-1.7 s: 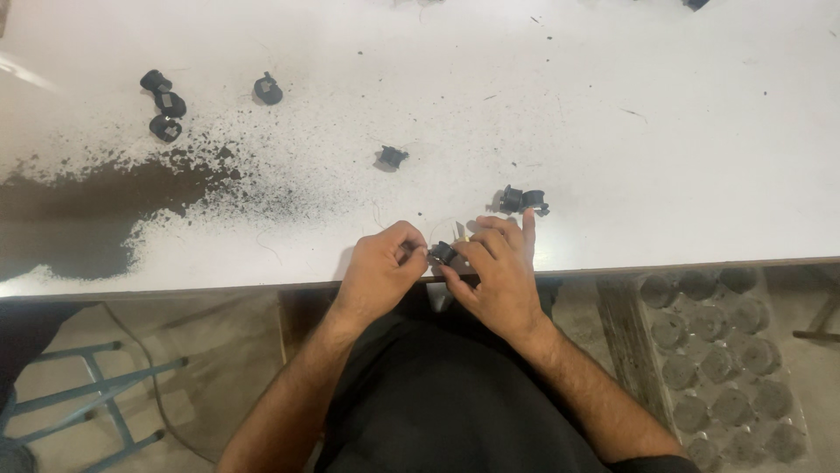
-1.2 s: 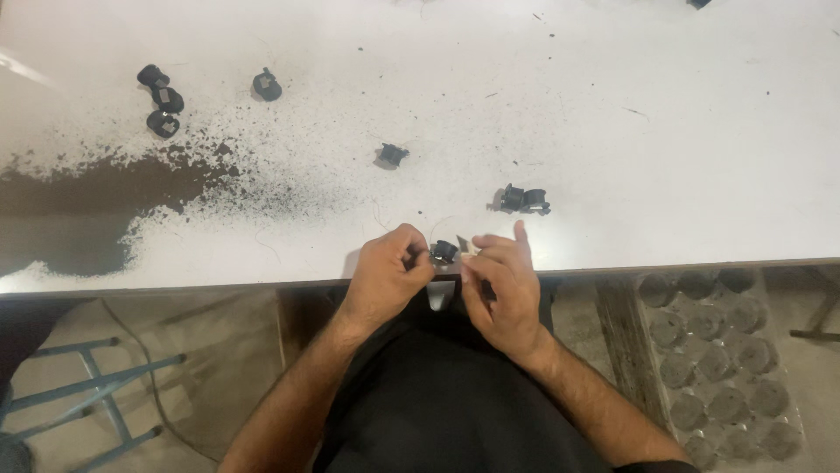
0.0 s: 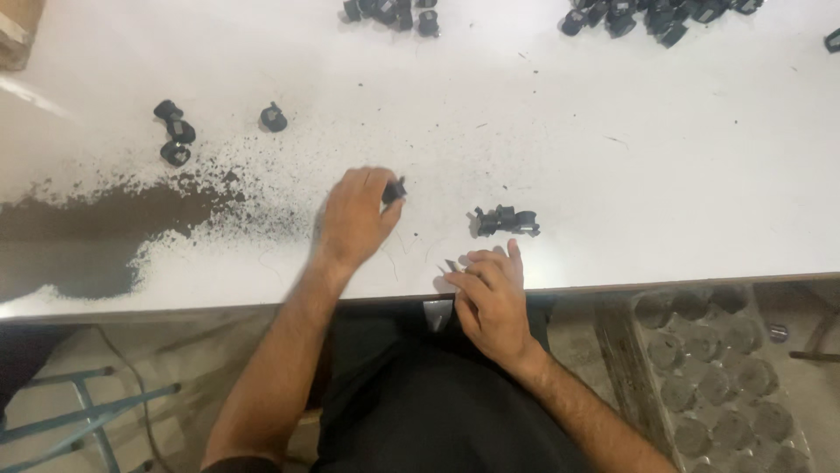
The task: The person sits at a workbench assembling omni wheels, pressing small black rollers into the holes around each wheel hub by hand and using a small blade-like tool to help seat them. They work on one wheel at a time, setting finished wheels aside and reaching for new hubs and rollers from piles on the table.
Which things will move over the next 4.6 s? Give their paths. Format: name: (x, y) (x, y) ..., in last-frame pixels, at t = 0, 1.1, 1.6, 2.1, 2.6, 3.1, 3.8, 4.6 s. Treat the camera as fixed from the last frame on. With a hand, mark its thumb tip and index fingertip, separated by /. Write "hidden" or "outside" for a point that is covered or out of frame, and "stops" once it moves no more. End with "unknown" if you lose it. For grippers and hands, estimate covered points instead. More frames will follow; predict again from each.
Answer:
small blade tool: (450, 268) (455, 236) (459, 246) (453, 289) (450, 289) stops
black roller: (394, 191) (439, 255) (442, 265) stops
left hand: (402, 202)/(393, 183) (425, 264)/(429, 240) (425, 283)/(426, 269) (429, 280)/(427, 269) (431, 280)/(431, 268) (431, 282)/(431, 267) (435, 285)/(437, 277) (427, 281)/(429, 273)
right hand: (463, 288)/(450, 273) (439, 273)/(449, 246) (441, 282)/(455, 261) (450, 292)/(452, 281) (449, 290)/(451, 281) (447, 292)/(448, 281) stops

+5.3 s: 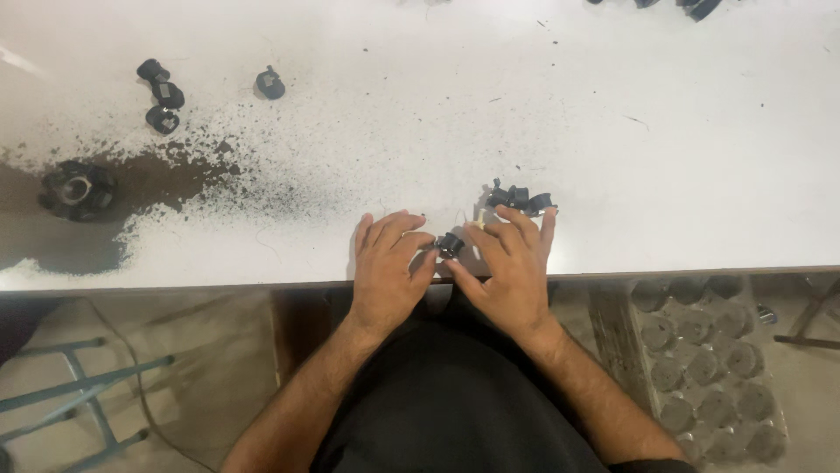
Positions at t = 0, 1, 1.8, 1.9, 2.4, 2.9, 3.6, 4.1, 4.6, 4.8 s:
small blade tool: (478, 219) (460, 238) (462, 237) (460, 237) (459, 239) (459, 238) (458, 281) (607, 222) (642, 202) (636, 195)
black roller: (497, 197) (497, 197) (497, 197) (497, 197) (497, 197) (497, 197) (497, 197) (497, 197) (590, 42) hidden
black roller: (449, 244) (446, 261) (446, 261) (445, 262) (444, 262) (444, 262) (452, 256) (487, 246) (587, 74) hidden
black roller: (518, 197) (518, 197) (518, 197) (518, 197) (518, 197) (518, 197) (518, 197) (518, 197) (618, 39) hidden
black roller: (541, 202) (541, 202) (541, 202) (541, 202) (541, 202) (541, 202) (541, 202) (541, 202) (632, 64) hidden
left hand: (434, 254)/(430, 241) (426, 261)/(426, 255) (419, 273)/(422, 266) (423, 273)/(425, 267) (425, 275)/(427, 272) (420, 264)/(418, 260) (431, 269)/(428, 268) (494, 267)/(487, 210) (597, 149)/(590, 101) (463, 276)/(470, 219)
right hand: (456, 262)/(468, 232) (446, 276)/(460, 258) (444, 278)/(459, 257) (444, 279)/(457, 258) (443, 281)/(456, 252) (445, 281)/(455, 248) (455, 284)/(459, 271) (596, 235)/(620, 225) (639, 212)/(647, 207) (630, 203)/(636, 204)

